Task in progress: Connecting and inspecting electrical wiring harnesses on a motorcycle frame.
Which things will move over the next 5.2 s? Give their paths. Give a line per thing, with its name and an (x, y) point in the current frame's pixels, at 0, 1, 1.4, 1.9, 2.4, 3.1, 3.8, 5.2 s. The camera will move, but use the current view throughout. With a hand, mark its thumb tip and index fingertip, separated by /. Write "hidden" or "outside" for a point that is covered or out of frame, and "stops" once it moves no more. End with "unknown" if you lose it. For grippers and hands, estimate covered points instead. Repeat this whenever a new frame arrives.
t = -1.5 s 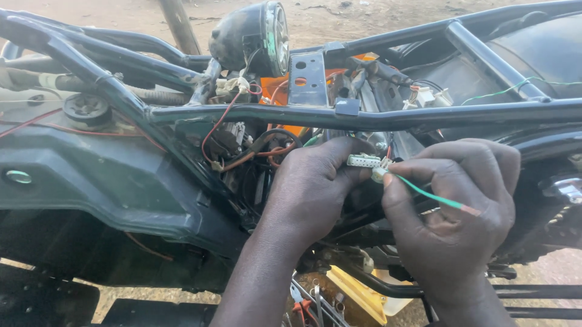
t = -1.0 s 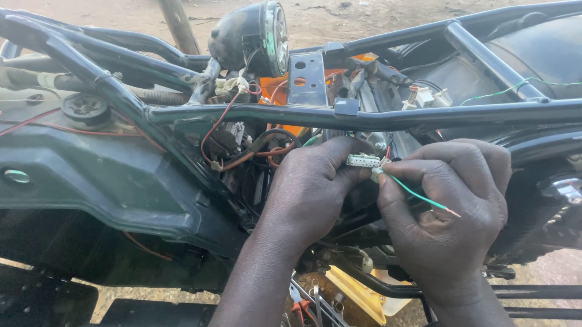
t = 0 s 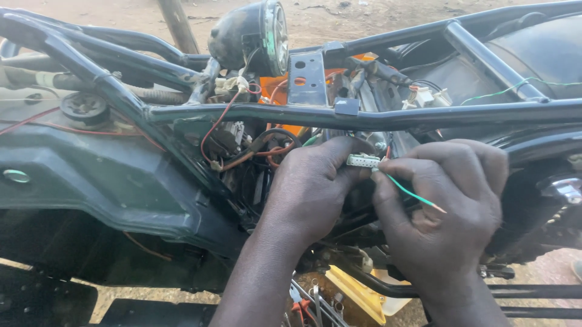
short green wire: (412, 194) (426, 196) (415, 193) (419, 194) (411, 195) (409, 193) (409, 196) (417, 196)

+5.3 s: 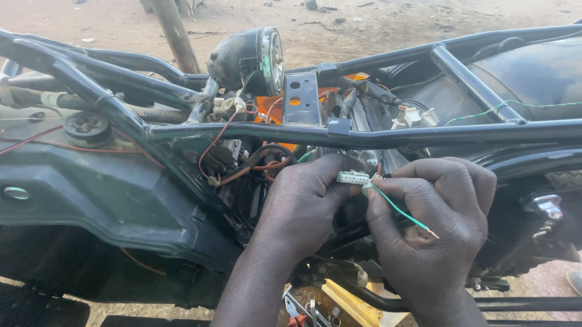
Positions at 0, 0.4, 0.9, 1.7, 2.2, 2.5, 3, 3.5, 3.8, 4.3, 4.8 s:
short green wire: (403, 213) (404, 214) (403, 220) (403, 212) (396, 207) (407, 207) (404, 208) (406, 207) (403, 207) (407, 208) (400, 200)
right hand: (375, 181)/(374, 189) (374, 183)/(374, 192) (373, 178)/(374, 190) (372, 175)/(374, 187) (363, 176)/(369, 174) (373, 173)/(373, 177) (369, 175)/(371, 181) (374, 175)/(371, 181) (372, 175)/(370, 183) (372, 175)/(371, 181) (368, 177)/(370, 179)

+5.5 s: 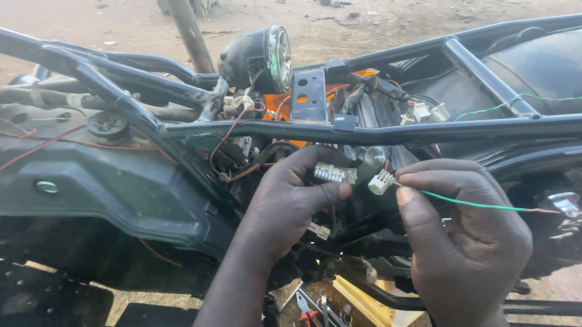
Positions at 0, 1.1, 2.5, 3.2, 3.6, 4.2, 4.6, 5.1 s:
short green wire: (477, 205) (430, 199) (370, 165) (403, 158) (424, 160) (447, 185) (424, 188) (414, 190)
wide white multi-pin connector: (330, 173) (312, 172) hidden (302, 164) (312, 165) (323, 172) stops
small white square connector: (350, 176) (329, 172) (329, 172) (311, 172) (326, 173) (341, 177) stops
left hand: (351, 190)/(349, 169) (325, 185)/(323, 167) (308, 162)/(306, 151) (323, 179)/(314, 147) (334, 176)/(335, 147) (353, 189)/(349, 166) (351, 188)/(354, 166) (352, 185)/(356, 165)
right hand: (409, 182)/(404, 183) (383, 196)/(372, 190) (360, 208)/(362, 192) (382, 203)/(372, 189) (399, 188)/(381, 185) (389, 179)/(397, 171) (385, 183)/(383, 173) (376, 188)/(372, 177)

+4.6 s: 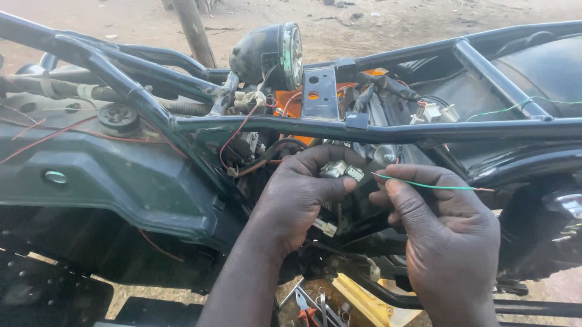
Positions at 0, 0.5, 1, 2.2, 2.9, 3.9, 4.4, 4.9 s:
short green wire: (433, 187) (423, 189) (416, 191) (418, 195) (409, 200) (415, 202) (404, 203) (422, 200)
left hand: (358, 186)/(362, 164) (360, 183)/(364, 162) (364, 186)/(369, 166) (365, 188)/(370, 168) (367, 191)/(377, 170) (367, 188)/(374, 171) (368, 189)/(373, 168) (372, 187)/(377, 168)
right hand: (394, 181)/(392, 171) (384, 186)/(381, 175) (382, 186)/(379, 176) (381, 182)/(379, 175) (373, 178)/(374, 174) (377, 180)/(377, 175) (373, 178)/(372, 173) (383, 178)/(383, 179)

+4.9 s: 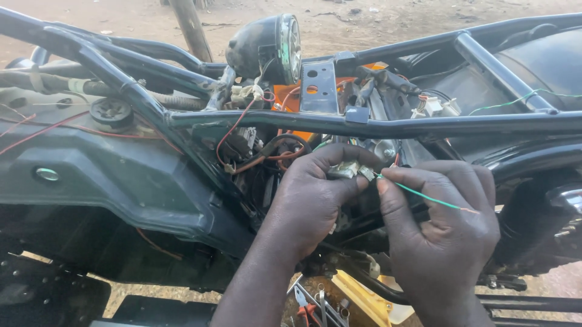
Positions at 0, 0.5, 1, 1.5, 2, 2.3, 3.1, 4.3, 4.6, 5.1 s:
short green wire: (426, 196) (421, 196) (410, 196) (407, 203) (406, 207) (401, 208) (429, 209) (408, 208) (408, 204) (422, 203)
right hand: (386, 174)/(386, 174) (381, 172)/(382, 176) (375, 174)/(377, 174) (376, 174)/(376, 177) (377, 170)/(380, 168) (373, 176)/(379, 175) (392, 175)/(391, 180) (376, 173)/(377, 175) (376, 174)/(377, 176) (384, 174)/(387, 183)

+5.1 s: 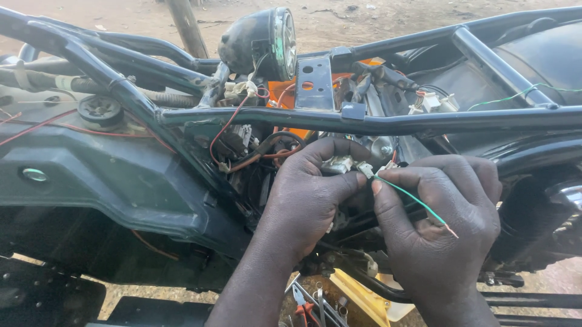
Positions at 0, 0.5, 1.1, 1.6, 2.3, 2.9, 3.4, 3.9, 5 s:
short green wire: (419, 202) (406, 201) (417, 204) (404, 202) (413, 203) (403, 203) (400, 202) (400, 205) (398, 194)
right hand: (380, 172)/(384, 181) (373, 170)/(377, 177) (382, 176)/(383, 184) (372, 171)/(376, 182) (379, 177)/(380, 185) (371, 171)/(375, 182) (366, 172)/(378, 186) (363, 174)/(375, 188) (368, 175)/(375, 183)

